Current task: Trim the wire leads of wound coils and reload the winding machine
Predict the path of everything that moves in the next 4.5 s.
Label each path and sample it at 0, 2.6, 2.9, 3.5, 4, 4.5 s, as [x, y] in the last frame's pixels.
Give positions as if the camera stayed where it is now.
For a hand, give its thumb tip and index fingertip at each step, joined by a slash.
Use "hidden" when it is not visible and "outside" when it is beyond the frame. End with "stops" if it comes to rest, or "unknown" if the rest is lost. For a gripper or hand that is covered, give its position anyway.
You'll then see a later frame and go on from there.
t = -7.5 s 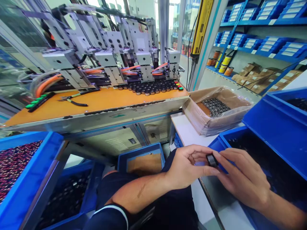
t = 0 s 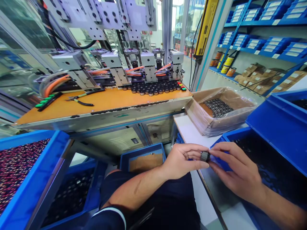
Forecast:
metal ring core: [204, 156] [180, 143] [194, 150] [202, 155] [205, 157] [205, 162]
black plastic insert: [209, 157] [178, 143] [191, 149] hidden hidden hidden
black plastic insert: hidden hidden [218, 157] [207, 156] [209, 157] hidden
left hand: [212, 170]/[209, 151] [186, 158]/[189, 137] [203, 164]/[202, 146] [211, 169]/[209, 151] [215, 174]/[208, 153] [212, 171]/[208, 159]

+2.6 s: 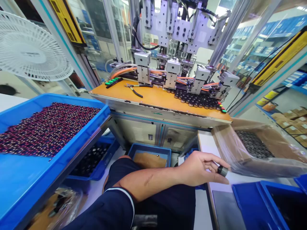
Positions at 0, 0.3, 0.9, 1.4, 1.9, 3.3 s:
metal ring core: [223, 171] [237, 187] [247, 198] [249, 201] [252, 209] [250, 197]
black plastic insert: [220, 169] [233, 184] hidden hidden hidden hidden
black plastic insert: hidden [272, 212] [253, 202] [256, 205] hidden hidden
left hand: [235, 195]/[232, 169] [253, 211]/[245, 186] [262, 223]/[254, 197] outside/[252, 199] [261, 226]/[258, 208] [259, 213]/[256, 192]

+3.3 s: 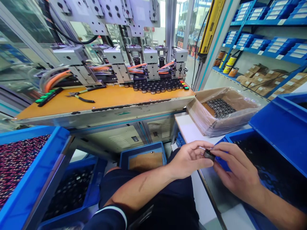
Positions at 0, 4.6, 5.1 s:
metal ring core: hidden [191, 143] [204, 158]
black plastic insert: hidden [231, 141] [211, 163]
left hand: [213, 164]/[214, 147] [196, 153]/[197, 139] [211, 175]/[210, 153]
right hand: [213, 159]/[211, 154] [237, 147]/[234, 142] [218, 162]/[213, 160]

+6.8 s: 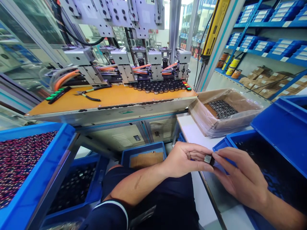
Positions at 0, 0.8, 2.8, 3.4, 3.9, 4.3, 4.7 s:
metal ring core: [208, 159] [208, 159] [194, 150] [184, 143] [180, 142] [194, 149] [208, 156]
black plastic insert: [212, 161] [212, 161] hidden [181, 143] [177, 143] [191, 149] [204, 155]
left hand: [215, 173]/[213, 154] [215, 175]/[214, 153] [199, 160]/[197, 147] [195, 158]/[194, 138] [186, 155]/[189, 138] unknown

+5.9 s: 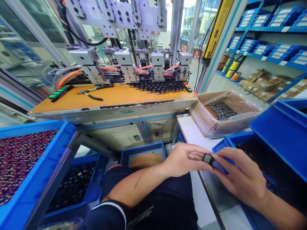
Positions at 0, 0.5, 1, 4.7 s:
metal ring core: [207, 159] [209, 158] [212, 165] hidden
left hand: [215, 174]/[213, 154] [220, 173]/[211, 155] [217, 174]/[215, 163] unknown

